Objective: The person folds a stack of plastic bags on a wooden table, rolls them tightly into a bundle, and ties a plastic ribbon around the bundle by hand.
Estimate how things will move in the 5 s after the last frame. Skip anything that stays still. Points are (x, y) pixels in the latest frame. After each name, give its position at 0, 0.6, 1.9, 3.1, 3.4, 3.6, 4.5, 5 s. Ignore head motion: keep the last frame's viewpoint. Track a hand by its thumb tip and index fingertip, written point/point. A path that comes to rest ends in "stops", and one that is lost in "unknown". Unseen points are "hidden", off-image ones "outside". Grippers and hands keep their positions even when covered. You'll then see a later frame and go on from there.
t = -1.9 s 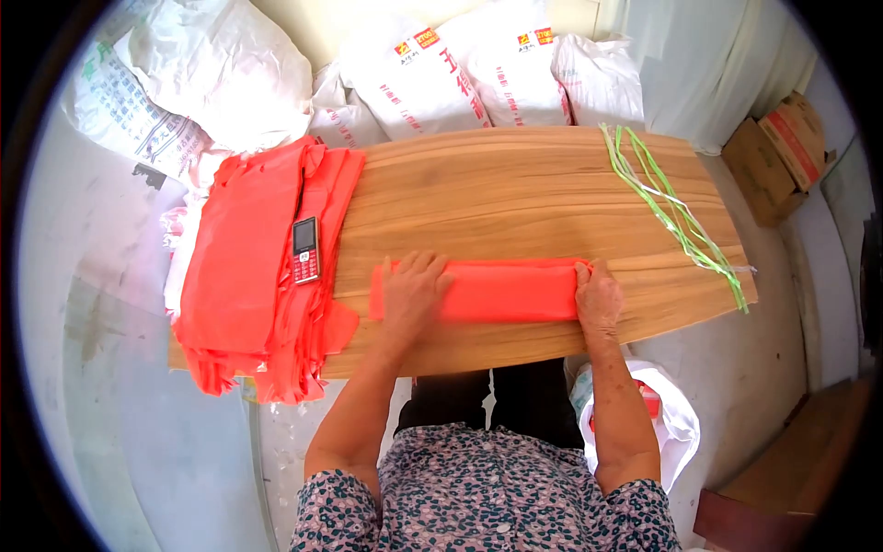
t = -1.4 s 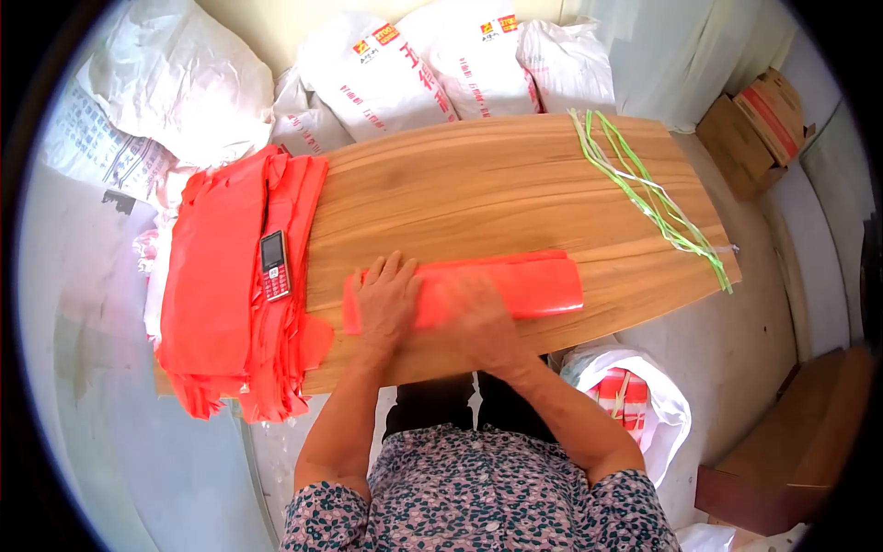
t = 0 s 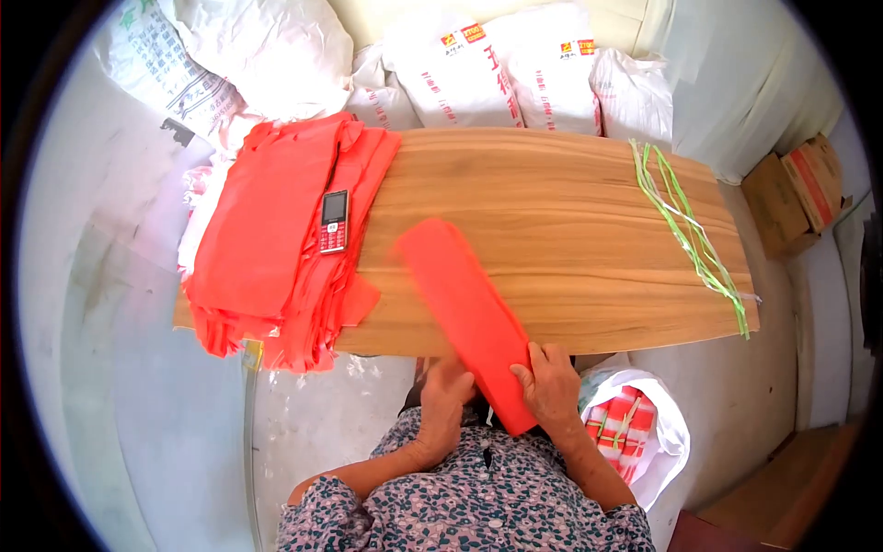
rolled bundle of red plastic bags: (473, 320) (477, 331) (518, 327) (523, 313) (516, 308) (516, 307) (512, 306) (514, 327)
pale plastic ribbon: (679, 214) (679, 214) (679, 214) (679, 214) (688, 223) (691, 230) (562, 227) (478, 278)
left hand: (467, 373)/(460, 353) (495, 372)/(495, 357) (486, 297)/(492, 295) (500, 327)/(503, 307) (497, 326)/(497, 309) (496, 324)/(497, 309) (492, 347)/(498, 316) (509, 340)/(516, 313)
right hand: (513, 369)/(532, 346) (511, 398)/(516, 374) (529, 398)/(520, 382) (679, 242)/(688, 232) (671, 222)/(668, 215) (672, 217)/(668, 214) (536, 312)/(534, 302) (550, 326)/(548, 314)

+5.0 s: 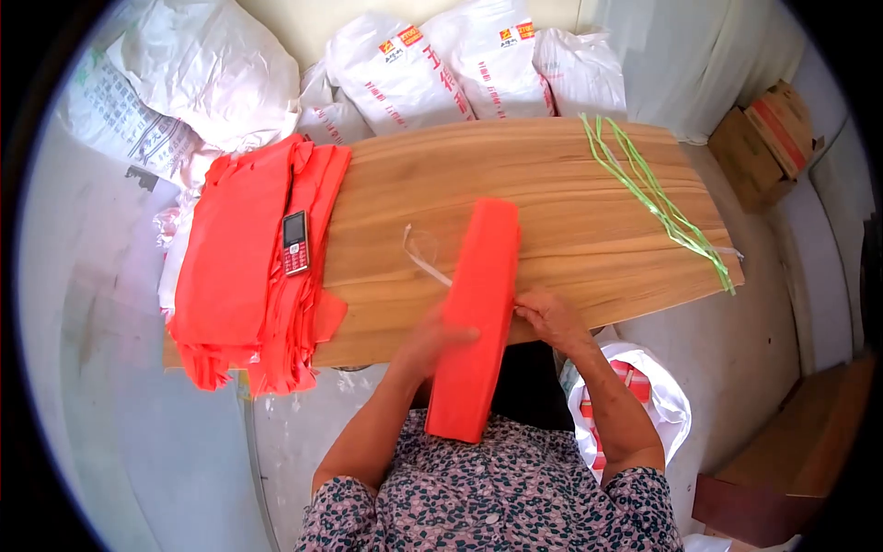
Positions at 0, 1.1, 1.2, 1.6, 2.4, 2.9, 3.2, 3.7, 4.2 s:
pale plastic ribbon: (440, 276) (419, 277) (413, 272) (402, 280) (482, 303) (466, 300) (469, 300) (469, 288) (484, 279)
left hand: (475, 332)/(481, 304) (444, 310)/(438, 288) (435, 307)/(434, 285) (415, 294)/(417, 280) (467, 294)/(474, 288) (475, 298)/(481, 295) (483, 306)/(488, 301) (480, 295)/(485, 297) (473, 276)/(484, 277)
right hand: (518, 312)/(514, 301) (535, 314)/(531, 297) (535, 312)/(531, 300) (533, 311)/(530, 301) (536, 280)/(533, 269) (481, 284)/(473, 290) (486, 264)/(482, 270) (487, 266)/(479, 245) (499, 286)/(503, 284)

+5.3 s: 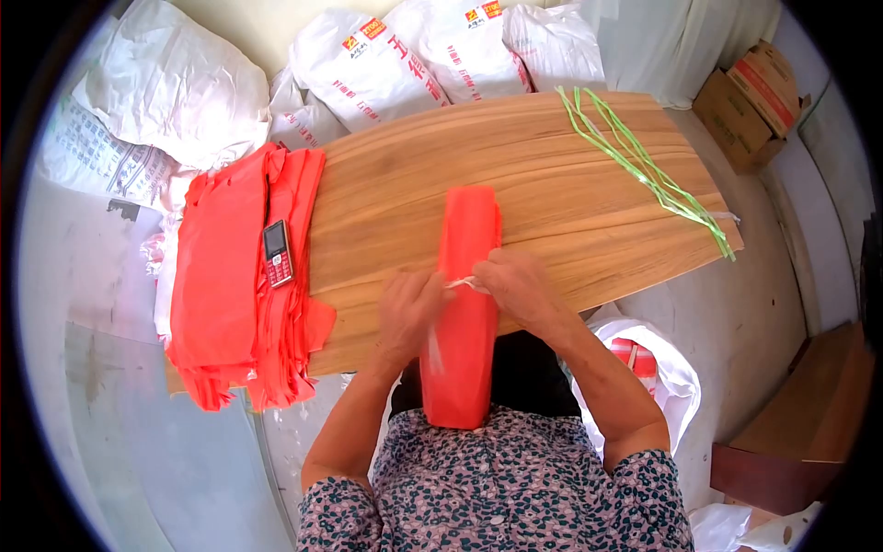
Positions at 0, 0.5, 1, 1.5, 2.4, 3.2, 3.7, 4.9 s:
left hand: (449, 293)/(444, 277) (429, 277)/(427, 299) (445, 270)/(442, 290) (465, 293)/(464, 291) (460, 292)/(459, 290) (452, 284)/(458, 275) (456, 284)/(457, 278) (457, 317)/(438, 307)
right hand: (473, 282)/(480, 279) (497, 285)/(503, 291) (500, 285)/(506, 290) (462, 270)/(456, 263) (478, 306)/(481, 305) (470, 291)/(466, 282) (468, 281)/(462, 276) (491, 260)/(491, 248)

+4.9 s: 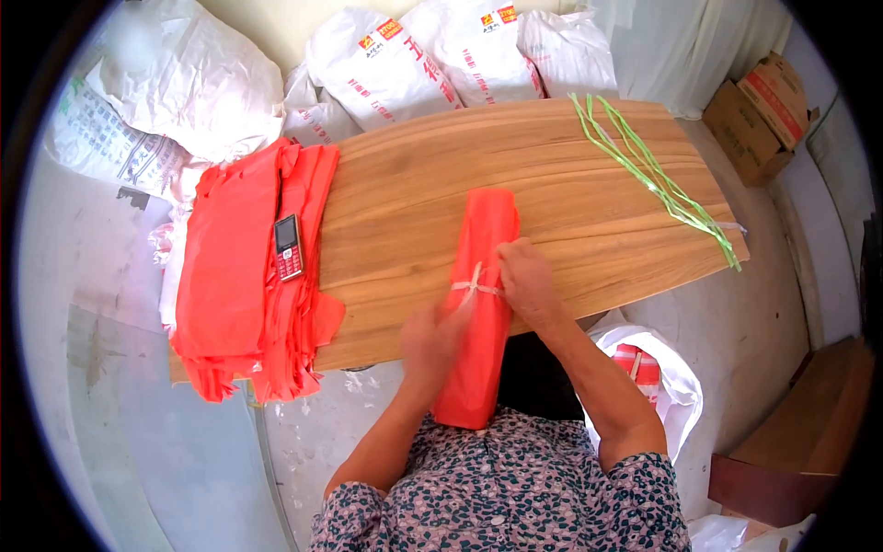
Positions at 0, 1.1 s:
rolled bundle of red plastic bags: (477, 308) (476, 270)
pale plastic ribbon: (475, 286) (457, 269)
left hand: (466, 316)/(448, 306) (435, 287)/(446, 278)
right hand: (502, 261)/(502, 250) (523, 306)/(499, 277)

